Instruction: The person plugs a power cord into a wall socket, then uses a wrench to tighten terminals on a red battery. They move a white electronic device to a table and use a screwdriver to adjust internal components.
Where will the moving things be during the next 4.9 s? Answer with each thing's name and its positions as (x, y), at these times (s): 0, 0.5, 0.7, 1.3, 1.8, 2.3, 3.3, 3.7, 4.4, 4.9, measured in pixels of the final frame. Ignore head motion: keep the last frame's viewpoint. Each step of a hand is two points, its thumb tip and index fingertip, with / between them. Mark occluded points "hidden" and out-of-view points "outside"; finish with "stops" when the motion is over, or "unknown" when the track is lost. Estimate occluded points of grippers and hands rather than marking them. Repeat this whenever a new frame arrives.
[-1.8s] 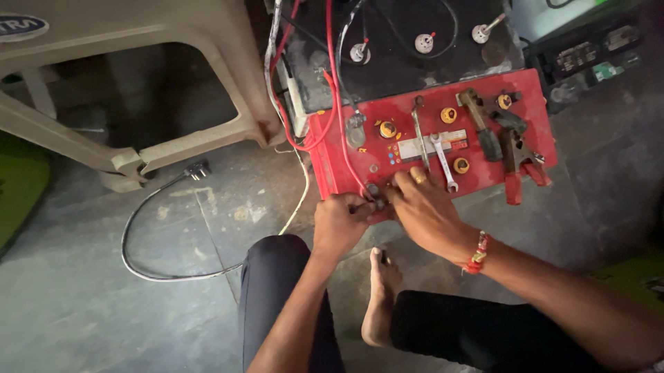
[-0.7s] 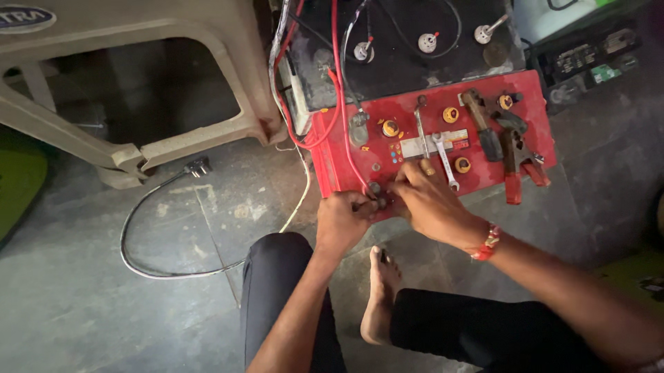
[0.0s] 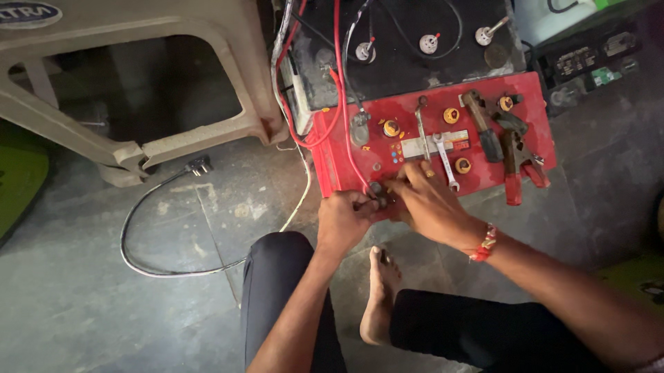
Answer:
left hand: (374, 203)/(370, 203) (374, 205)/(371, 204) (374, 204)/(370, 204) (374, 205)/(370, 204) (374, 203)/(370, 203) (375, 205)/(370, 204) (375, 206)/(370, 204) (377, 203)/(370, 205) (350, 192)/(364, 182) (356, 188)/(369, 179)
right hand: (402, 210)/(392, 190) (405, 204)/(395, 196) (402, 208)/(394, 192) (411, 204)/(393, 192) (404, 209)/(392, 188) (402, 201)/(397, 191) (414, 198)/(400, 184) (412, 193)/(407, 181) (406, 179)/(404, 173) (411, 178)/(409, 169)

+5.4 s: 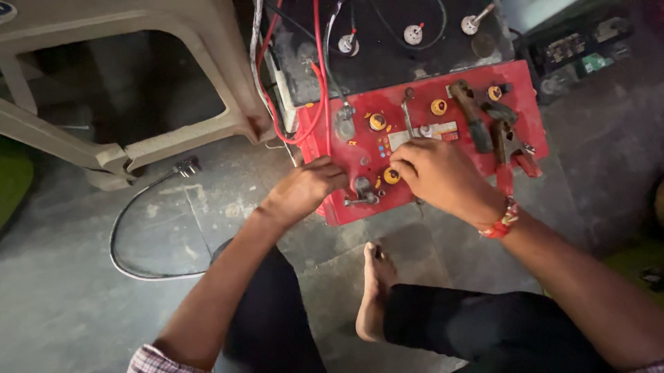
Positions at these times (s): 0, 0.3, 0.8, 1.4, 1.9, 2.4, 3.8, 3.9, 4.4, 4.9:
silver open-end wrench: (426, 133) (426, 133) (426, 133) (426, 133) (426, 133) (436, 138) (350, 103) (347, 102) (344, 93) (338, 96)
red battery cable: (326, 93) (323, 85) hidden hidden (313, 28) stops
left hand: (331, 190)/(344, 185) (344, 186)/(354, 161) (445, 138)/(427, 84) (434, 118)/(423, 79) (374, 117)/(377, 87) (331, 119)/(330, 114) (331, 116)/(334, 111) stops
right hand: (391, 165)/(394, 160) (477, 146)/(478, 99) (375, 223)/(373, 217) (350, 258)/(351, 259) (472, 171)/(467, 150) (437, 152)/(438, 154) (363, 95)/(364, 93) (359, 89)/(361, 88) (361, 101)/(363, 81) (355, 98)/(362, 82)

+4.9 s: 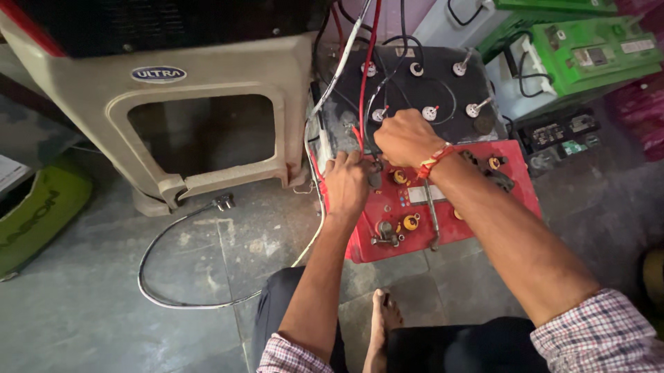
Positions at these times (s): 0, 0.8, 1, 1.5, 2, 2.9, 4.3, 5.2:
silver open-end wrench: (383, 152) (403, 188) (404, 170) (389, 152) (398, 179) (400, 181) (394, 172) (397, 180)
right hand: (388, 157)/(394, 145) (408, 196)/(409, 192) (411, 173)/(415, 176) (393, 150)/(404, 146) (404, 188)/(410, 192) (407, 181)/(408, 183) (398, 172)/(400, 173) (407, 193)/(410, 193)

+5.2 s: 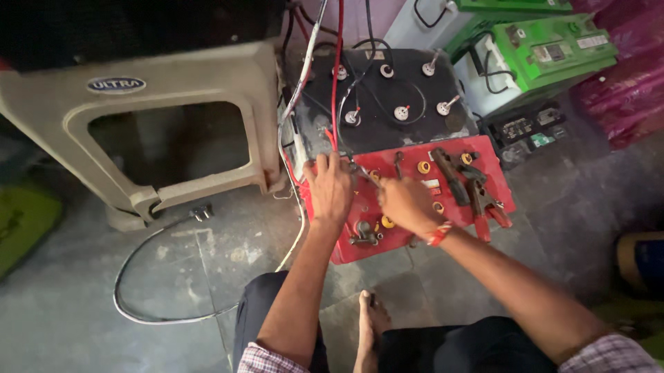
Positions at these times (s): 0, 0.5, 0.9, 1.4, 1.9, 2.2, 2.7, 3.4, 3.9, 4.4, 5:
silver open-end wrench: (371, 179) (419, 193) (415, 219) stops
left hand: (346, 172)/(342, 163) (348, 174)/(346, 178) stops
right hand: (383, 192)/(386, 192) (421, 197)/(424, 194) (365, 169)/(359, 165) (364, 168)/(358, 161) (370, 169)/(358, 162) (368, 168)/(358, 159) stops

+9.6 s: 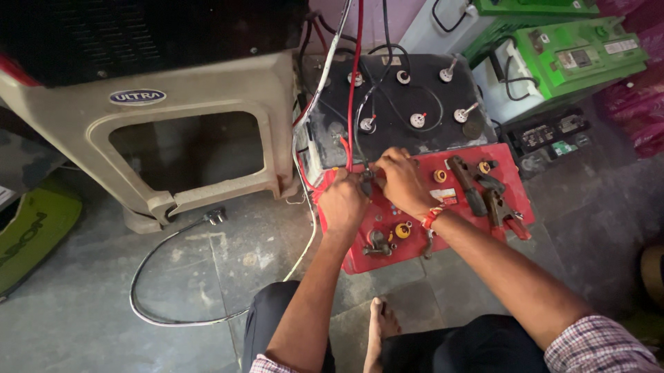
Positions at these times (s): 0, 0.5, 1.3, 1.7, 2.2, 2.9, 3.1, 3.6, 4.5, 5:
black battery cable: (361, 106) (361, 106) (361, 106) (361, 106) (361, 106) (361, 106) (362, 104) (368, 101) (387, 116) (402, 85)
left hand: (357, 181)/(359, 182) (356, 180)/(359, 181) (356, 181)/(359, 182) (359, 182)/(359, 182) (356, 179)/(358, 183) (360, 180)/(359, 181) (359, 181)/(360, 179) (361, 181)/(361, 182) (360, 180)/(359, 178) (353, 245)/(352, 252)
right hand: (380, 178)/(376, 165) (382, 179)/(376, 167) (379, 176)/(374, 166) (375, 179)/(371, 166) (382, 182)/(377, 172) (384, 179)/(383, 176) (366, 158)/(371, 153) (375, 151)/(378, 153) (417, 172)/(420, 169) (466, 216)/(470, 218)

